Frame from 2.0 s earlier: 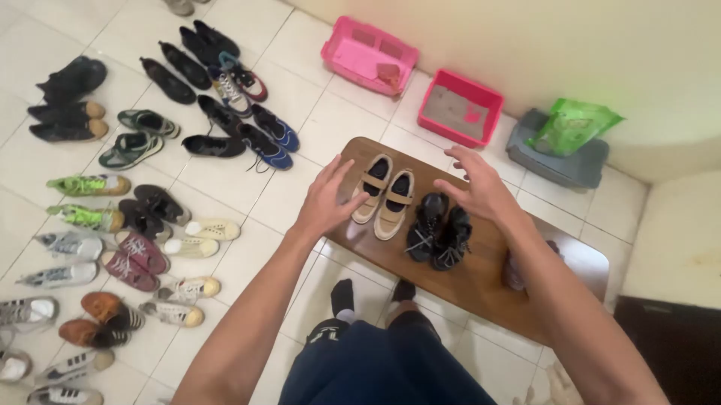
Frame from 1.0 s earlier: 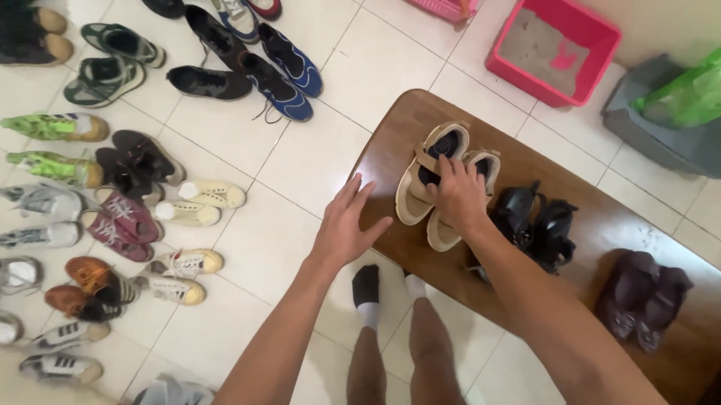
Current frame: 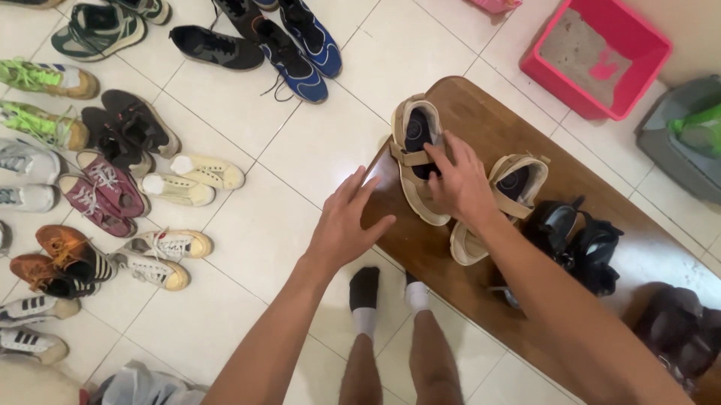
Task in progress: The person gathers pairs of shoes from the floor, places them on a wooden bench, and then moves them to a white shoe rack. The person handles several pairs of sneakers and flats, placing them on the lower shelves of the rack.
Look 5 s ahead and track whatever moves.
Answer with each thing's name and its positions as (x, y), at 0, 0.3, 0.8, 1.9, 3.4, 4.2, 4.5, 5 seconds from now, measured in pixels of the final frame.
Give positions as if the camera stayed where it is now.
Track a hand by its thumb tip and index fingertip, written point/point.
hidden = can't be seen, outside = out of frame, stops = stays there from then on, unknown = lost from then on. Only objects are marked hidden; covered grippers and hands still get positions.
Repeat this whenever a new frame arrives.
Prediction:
beige strap shoe: (419, 158) (411, 152) (412, 150) hidden hidden outside outside outside
left hand: (397, 219)/(378, 178) (394, 223)/(376, 182) (383, 231)/(363, 191) unknown
right hand: (432, 176)/(425, 145) (397, 210)/(436, 145) (404, 212)/(446, 152) unknown

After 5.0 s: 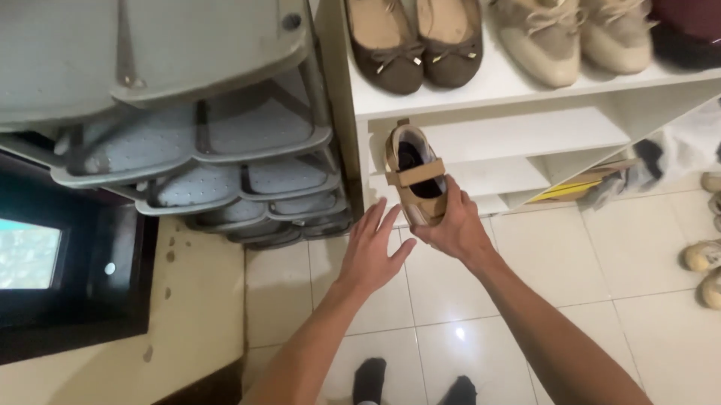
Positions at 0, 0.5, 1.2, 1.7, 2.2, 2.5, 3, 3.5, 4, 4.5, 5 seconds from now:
beige strap shoe: (417, 174) (403, 174) (407, 170) (401, 142) (397, 132) (384, 165) (384, 165) (384, 165) (384, 165) (384, 165) hidden
left hand: (414, 242)/(397, 206) (405, 241)/(396, 198) (411, 242)/(384, 196) (409, 240)/(385, 198) (406, 235)/(383, 195) (412, 245)/(385, 200) (449, 253)/(430, 193) (714, 235)/(647, 112) outside outside outside
right hand: (409, 233)/(446, 177) (422, 240)/(420, 188) (435, 227)/(420, 210) (412, 193)/(407, 179) (415, 176)/(401, 159) (448, 202)/(434, 180) (524, 229)/(515, 193) outside unknown

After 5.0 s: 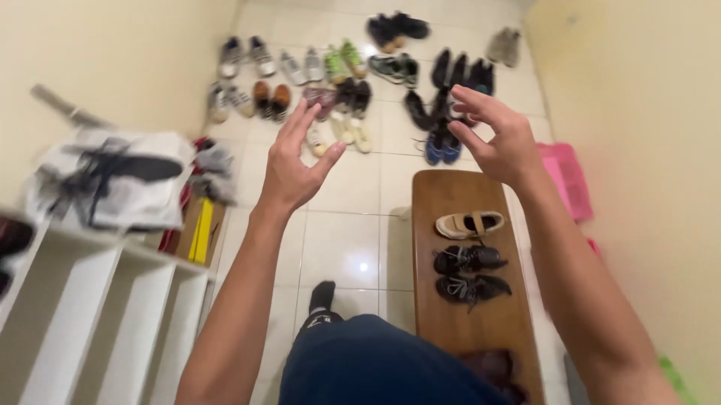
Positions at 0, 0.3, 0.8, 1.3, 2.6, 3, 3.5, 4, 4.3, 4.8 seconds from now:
beige strap shoe: (470, 224) (470, 224) (470, 224) (470, 224) (469, 218) (481, 178) (487, 102) (421, 46) (383, 51) (294, 94)
left hand: (344, 147)/(320, 106) (385, 113)/(376, 73) (435, 111)/(436, 85) (478, 140)/(478, 118) (450, 183)/(448, 168) (459, 162)/(461, 142) (459, 113)/(464, 76) (424, 51)/(416, 18) (384, 39)/(364, 24) (286, 82)/(254, 83)
right hand: (453, 125)/(453, 92) (487, 119)/(495, 83) (516, 139)/(534, 114) (531, 161)/(543, 145) (475, 220)/(478, 222) (486, 183)/(489, 174) (495, 110)/(497, 97) (432, 42)/(421, 25) (387, 43)/(369, 22) (338, 121)/(281, 65)

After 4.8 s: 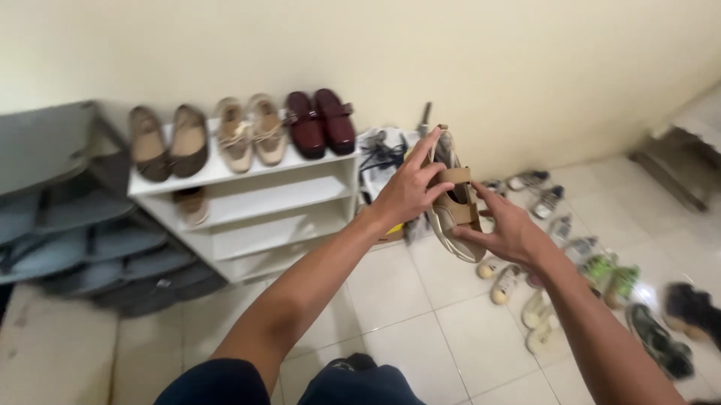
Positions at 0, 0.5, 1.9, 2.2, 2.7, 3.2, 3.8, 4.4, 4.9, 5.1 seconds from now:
beige strap shoe: (455, 197) (298, 201) (186, 232) (190, 229) (190, 213) (188, 203) (187, 200) (189, 196) (187, 184) (186, 185)
left hand: (457, 185)/(445, 168) (294, 191)/(276, 177) (119, 279)/(97, 249) (135, 271)/(123, 244) (152, 255)/(143, 234) (165, 253)/(156, 228) (169, 248)/(161, 225) (169, 244)/(162, 220) stops
right hand: (452, 235)/(472, 182) (297, 256)/(318, 189) (179, 263)/(213, 227) (180, 257)/(217, 228) (184, 241)/(212, 212) (177, 232)/(206, 205) (193, 239)/(191, 217) (201, 226)/(189, 221) (196, 201)/(188, 193) (194, 201)/(184, 191)

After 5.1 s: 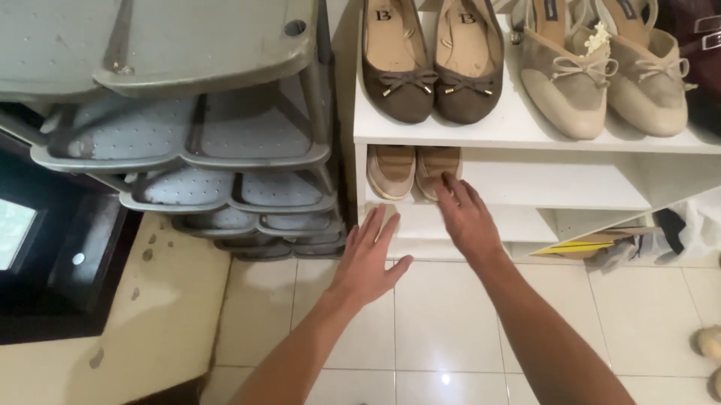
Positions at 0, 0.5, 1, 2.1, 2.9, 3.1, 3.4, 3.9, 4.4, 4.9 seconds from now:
beige strap shoe: (438, 170) (440, 182) (451, 200) (451, 200) (451, 200) (451, 200) (451, 200) hidden hidden hidden
left hand: (411, 259)/(397, 216) (409, 254)/(401, 208) (426, 265)/(413, 208) unknown
right hand: (443, 199)/(435, 181) (445, 214)/(435, 195) (484, 241)/(469, 211) unknown

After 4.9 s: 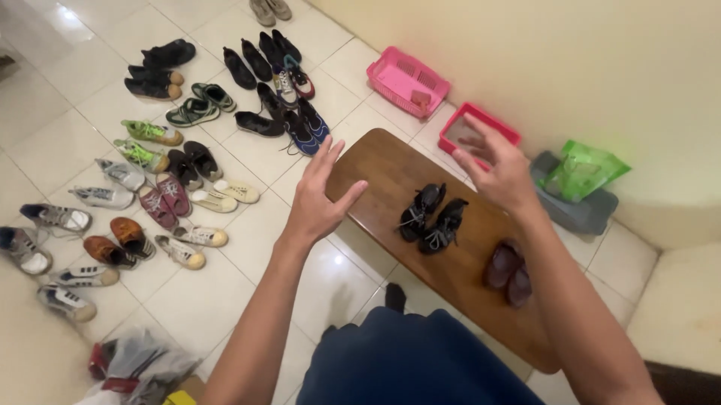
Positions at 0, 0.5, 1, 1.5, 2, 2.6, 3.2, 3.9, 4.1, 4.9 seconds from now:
black lace-up shoe: (421, 210) (421, 210) (421, 210) (421, 204) (419, 209) (406, 167) (337, 127) (205, 187) (155, 238) outside
left hand: (368, 186)/(343, 140) (404, 169)/(386, 143) (405, 183)/(389, 167) (405, 190)/(388, 174) (401, 196)/(385, 182) (397, 178)/(383, 153) (339, 122)/(324, 88) (202, 169)/(168, 151) (142, 223)/(97, 224) outside
right hand: (455, 159)/(468, 117) (451, 159)/(453, 133) (434, 184)/(434, 170) (424, 210)/(426, 199) (426, 214)/(425, 209) (417, 169)/(410, 161) (355, 103)/(341, 93) (208, 139)/(169, 127) (160, 186)/(83, 152) outside

